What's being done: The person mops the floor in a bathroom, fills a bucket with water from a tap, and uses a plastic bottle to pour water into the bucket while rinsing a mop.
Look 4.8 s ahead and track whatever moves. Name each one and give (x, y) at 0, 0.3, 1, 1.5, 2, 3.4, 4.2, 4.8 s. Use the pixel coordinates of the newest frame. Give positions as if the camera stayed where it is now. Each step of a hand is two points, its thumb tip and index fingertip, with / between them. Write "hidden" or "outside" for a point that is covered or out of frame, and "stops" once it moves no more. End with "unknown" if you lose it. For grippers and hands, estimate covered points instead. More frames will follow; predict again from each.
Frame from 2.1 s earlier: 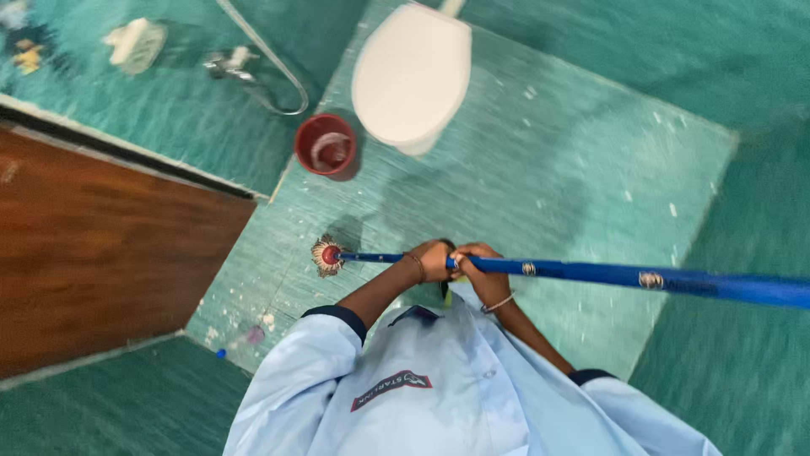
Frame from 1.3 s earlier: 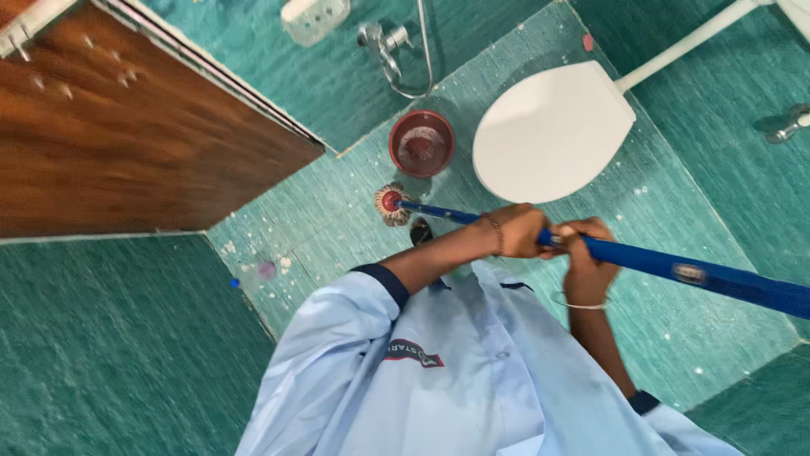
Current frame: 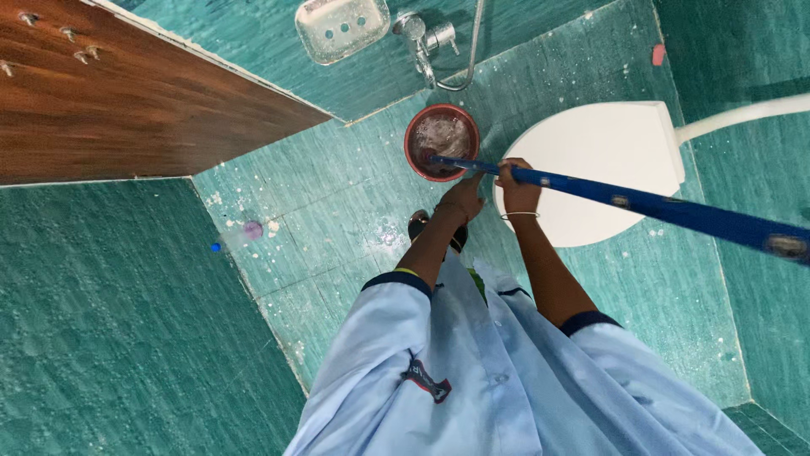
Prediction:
string mop with blue handle: (494, 170) (504, 178) (501, 127) (497, 134) (517, 123) (389, 238) (384, 212) (323, 251)
red plastic bucket: (442, 142) (442, 142) (442, 142) (442, 142) (442, 142) (442, 142) (450, 141) (395, 171)
left hand: (484, 200)/(481, 168) (475, 202)/(462, 166) (496, 146)/(496, 120) (474, 153)/(475, 128) (490, 142)/(490, 116) (401, 234)/(394, 225) (389, 222)/(386, 216) (323, 264)/(320, 262)
right hand: (504, 167)/(502, 166) (483, 164)/(482, 169) (516, 100)/(512, 114) (473, 115)/(475, 122) (496, 102)/(495, 113) (416, 232)/(409, 215) (438, 178)/(439, 176) (377, 206)/(382, 207)

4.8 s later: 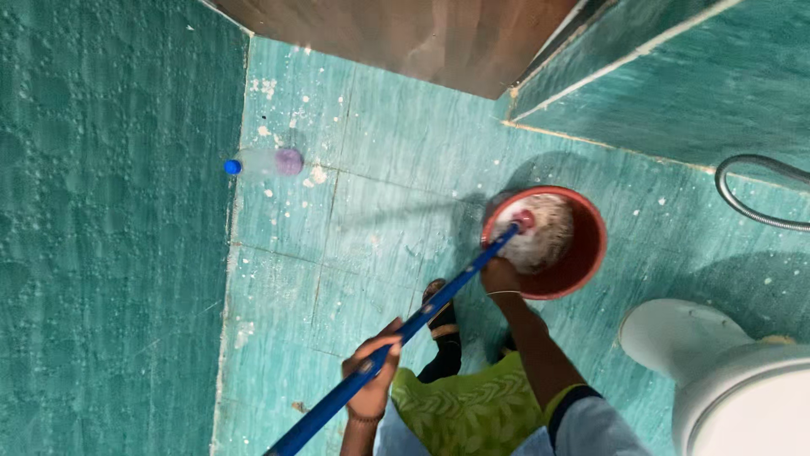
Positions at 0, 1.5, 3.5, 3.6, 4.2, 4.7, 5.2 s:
string mop with blue handle: (411, 326) (449, 400) (465, 356) (468, 393) (471, 335) (481, 381) (476, 402)
red plastic bucket: (544, 242) (460, 227) stops
left hand: (400, 348)/(397, 340) outside (475, 398)/(474, 400) (471, 448)/outside (480, 342)/(484, 359) (433, 336)/(470, 352) (424, 287)/(481, 272)
right hand: (481, 261)/(484, 266) (443, 325)/(446, 331) (458, 292)/(462, 306) (459, 321)/(465, 334) (461, 272)/(462, 286) (471, 320)/(473, 332) outside

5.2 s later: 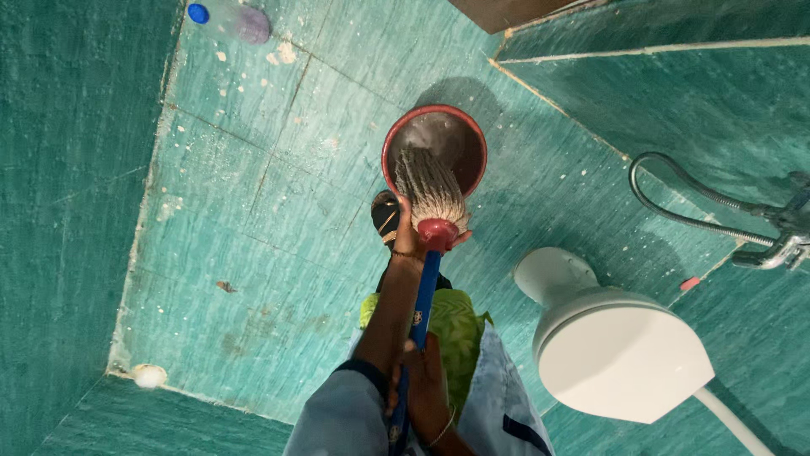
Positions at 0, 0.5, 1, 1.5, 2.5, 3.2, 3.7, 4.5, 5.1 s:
string mop with blue handle: (427, 291) (430, 292) (426, 324) (447, 327) (464, 277) (460, 278) (395, 350) outside outside
left hand: (400, 198)/(446, 196) (415, 222)/(456, 217) (404, 259)/(473, 241) (421, 286)/(455, 277) (488, 239)/(475, 241) (478, 243)/(477, 260) (365, 271)/(411, 275) outside/(199, 423) outside
right hand: (411, 340)/(408, 343) (474, 312)/(456, 318) (430, 192)/(436, 193) (437, 169)/(448, 174) (423, 167)/(434, 157) (423, 159)/(428, 140) (464, 200)/(451, 167) outside outside

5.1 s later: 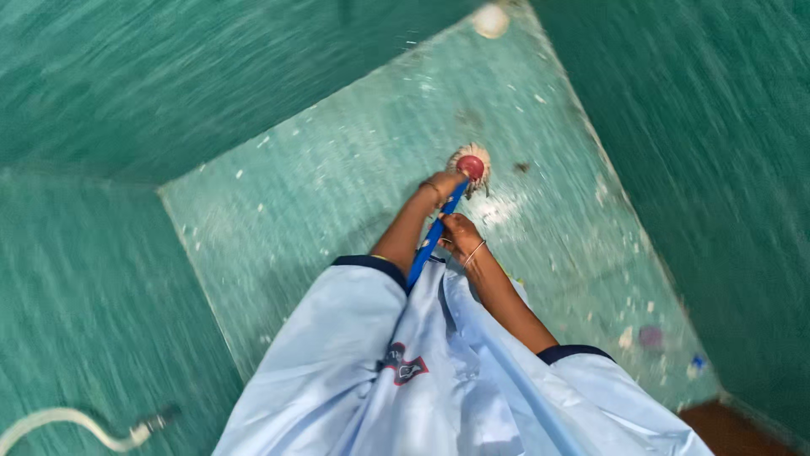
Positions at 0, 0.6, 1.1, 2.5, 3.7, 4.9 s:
string mop with blue handle: (437, 228) (369, 178) (341, 230) (83, 272) (136, 180) (140, 188)
left hand: (470, 172)/(465, 184) (381, 187)/(371, 191) (362, 249)/(365, 255) (126, 241)/(124, 243) (161, 211)/(154, 212) (159, 194)/(159, 190)
right hand: (440, 215)/(439, 219) (357, 214)/(354, 213) (324, 226)/(313, 223) (107, 248)/(112, 247) (113, 203)/(124, 200) (122, 184)/(121, 185)

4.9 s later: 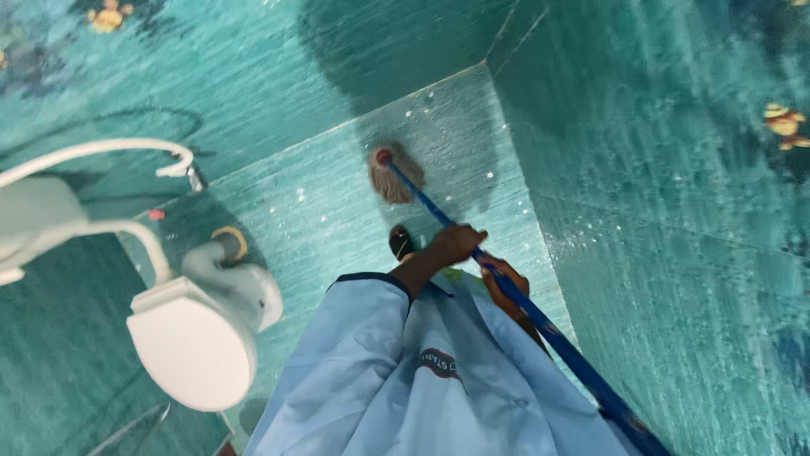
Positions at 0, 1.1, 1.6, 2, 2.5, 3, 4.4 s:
string mop with blue handle: (478, 253) (514, 231) (467, 239) (383, 257) (342, 265) (473, 241) (293, 284)
left hand: (469, 254)/(475, 244) (528, 266)/(534, 248) (477, 270)/(477, 262) (393, 259)/(386, 255) (349, 258)/(338, 251) (474, 237)/(467, 233) (302, 278)/(297, 271)
right hand: (483, 269)/(483, 260) (547, 295)/(549, 288) (488, 287)/(485, 282) (393, 274)/(390, 270) (352, 283)/(344, 279) (491, 277)/(489, 266) (293, 303)/(281, 293)

